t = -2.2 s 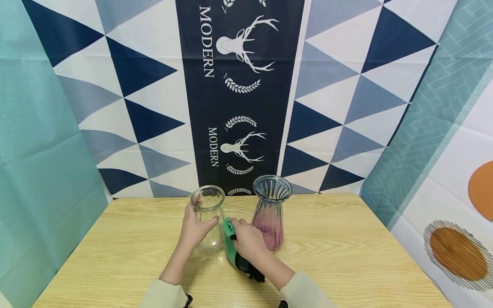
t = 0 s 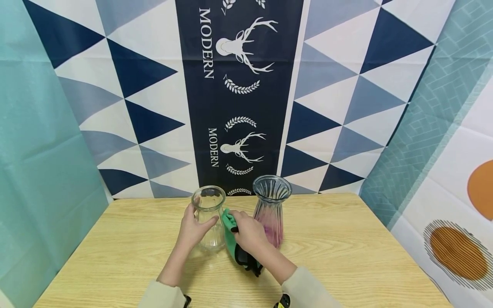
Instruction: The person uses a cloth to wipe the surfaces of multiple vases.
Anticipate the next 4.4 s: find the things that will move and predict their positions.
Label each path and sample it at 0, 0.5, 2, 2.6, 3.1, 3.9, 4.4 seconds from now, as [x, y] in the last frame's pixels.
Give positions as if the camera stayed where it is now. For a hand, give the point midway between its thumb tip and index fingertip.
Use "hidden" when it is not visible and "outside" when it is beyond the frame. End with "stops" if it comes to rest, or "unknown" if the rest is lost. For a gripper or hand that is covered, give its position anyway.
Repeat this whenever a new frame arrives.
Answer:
green and black cloth: [234, 243] [242, 238] [299, 234] [293, 228] [289, 234] [287, 229] [287, 236]
left hand: [215, 207] [210, 211] [261, 207] [275, 200] stops
right hand: [239, 222] [246, 216] [302, 212] [299, 205] [293, 214] [293, 207] [291, 216]

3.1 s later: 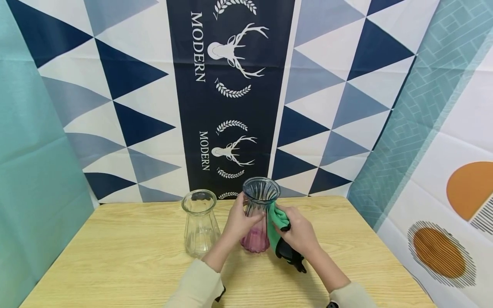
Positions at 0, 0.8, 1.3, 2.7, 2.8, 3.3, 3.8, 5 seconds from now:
green and black cloth: [280, 237] [278, 232] [278, 239] [277, 247] [276, 247] [274, 242] [277, 252] [277, 239]
right hand: [284, 216] [284, 210] [282, 219] [280, 225] [280, 223] [279, 221] [281, 230] [282, 223]

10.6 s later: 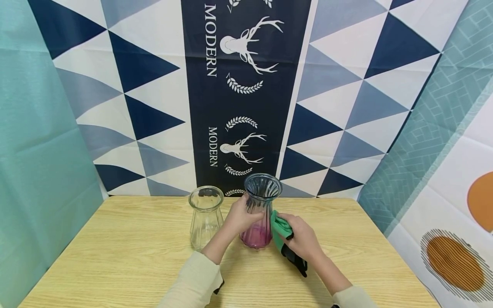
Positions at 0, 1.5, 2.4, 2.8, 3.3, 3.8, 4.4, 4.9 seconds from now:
green and black cloth: [283, 240] [284, 235] [285, 243] [283, 229] [284, 236] [286, 238] [285, 230] [285, 241]
right hand: [287, 224] [288, 219] [288, 225] [288, 214] [289, 221] [290, 221] [288, 214] [290, 224]

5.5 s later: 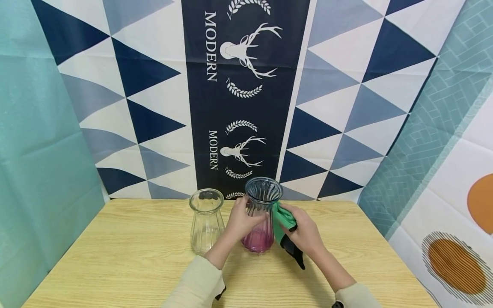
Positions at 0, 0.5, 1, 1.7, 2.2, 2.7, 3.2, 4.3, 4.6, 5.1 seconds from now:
green and black cloth: [284, 232] [286, 240] [286, 236] [285, 238] [286, 239] [284, 233] [285, 243] [285, 244] [285, 241] [283, 234]
right hand: [288, 215] [289, 223] [290, 219] [288, 220] [289, 221] [288, 214] [288, 224] [288, 225] [288, 222] [287, 215]

